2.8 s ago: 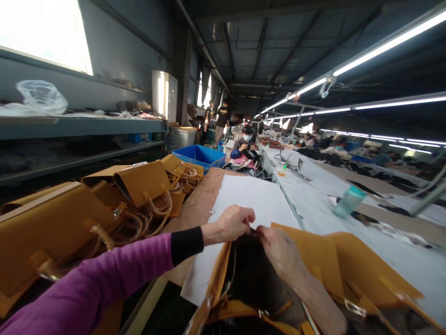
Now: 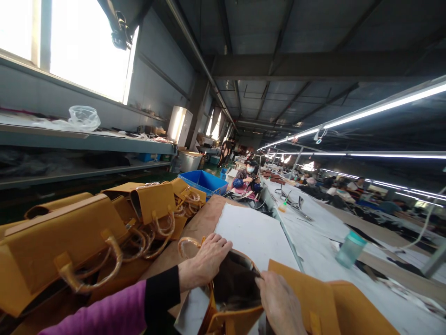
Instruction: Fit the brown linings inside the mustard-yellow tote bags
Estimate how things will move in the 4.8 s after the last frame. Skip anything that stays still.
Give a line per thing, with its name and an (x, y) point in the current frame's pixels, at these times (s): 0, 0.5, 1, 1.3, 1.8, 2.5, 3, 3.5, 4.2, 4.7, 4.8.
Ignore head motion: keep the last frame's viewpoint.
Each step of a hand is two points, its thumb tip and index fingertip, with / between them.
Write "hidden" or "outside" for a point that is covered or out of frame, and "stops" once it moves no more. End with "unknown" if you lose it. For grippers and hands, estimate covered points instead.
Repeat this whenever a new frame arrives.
left hand: (218, 262)/(229, 255) (222, 258)/(237, 253) (235, 259)/(243, 248) (245, 262)/(252, 262) (247, 259)/(249, 262) (252, 261)/(257, 263) (253, 261)/(256, 264) (249, 262)/(254, 262) (239, 252)/(236, 258) stops
right hand: (262, 278)/(259, 286) (261, 278)/(258, 288) (265, 278)/(266, 295) (264, 277)/(266, 293) (260, 273)/(265, 279) (260, 266)/(261, 277) (258, 263)/(256, 271) (257, 264)/(254, 270) (256, 263)/(256, 272) (251, 255)/(252, 267) (250, 255)/(254, 267)

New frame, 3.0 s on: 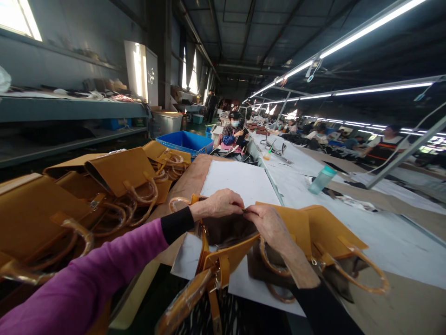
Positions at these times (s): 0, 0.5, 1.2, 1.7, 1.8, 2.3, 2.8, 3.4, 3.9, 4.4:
mustard-yellow tote bag with brown lining: (226, 246) (226, 246) (226, 248) (227, 244) (227, 245) (224, 236) (225, 254) (228, 263) (227, 261) (225, 260)
left hand: (239, 211)/(243, 213) (236, 214)/(241, 212) (225, 206)/(221, 212) (224, 204)/(221, 211) (225, 204)/(221, 211) (222, 206)/(219, 213) (232, 219)/(229, 221) (224, 214)/(224, 214) (226, 214)/(223, 219) (221, 206)/(220, 210)
right hand: (245, 213)/(243, 220) (244, 214)/(241, 219) (243, 213)/(243, 221) (237, 207)/(239, 217) (236, 207)/(241, 217) (230, 206)/(230, 216) (243, 221)/(247, 235) (245, 221)/(253, 234) (240, 220)/(245, 232) (231, 214)/(231, 223)

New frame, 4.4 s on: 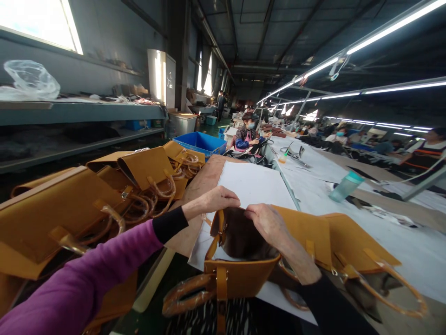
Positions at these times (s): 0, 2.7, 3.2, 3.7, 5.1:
mustard-yellow tote bag with brown lining: (241, 256) (284, 276) (279, 266) (232, 237) (237, 247)
right hand: (247, 213)/(247, 222) (292, 233)/(275, 225) (305, 260)/(290, 256) (263, 252)/(260, 254) (273, 238)/(272, 227)

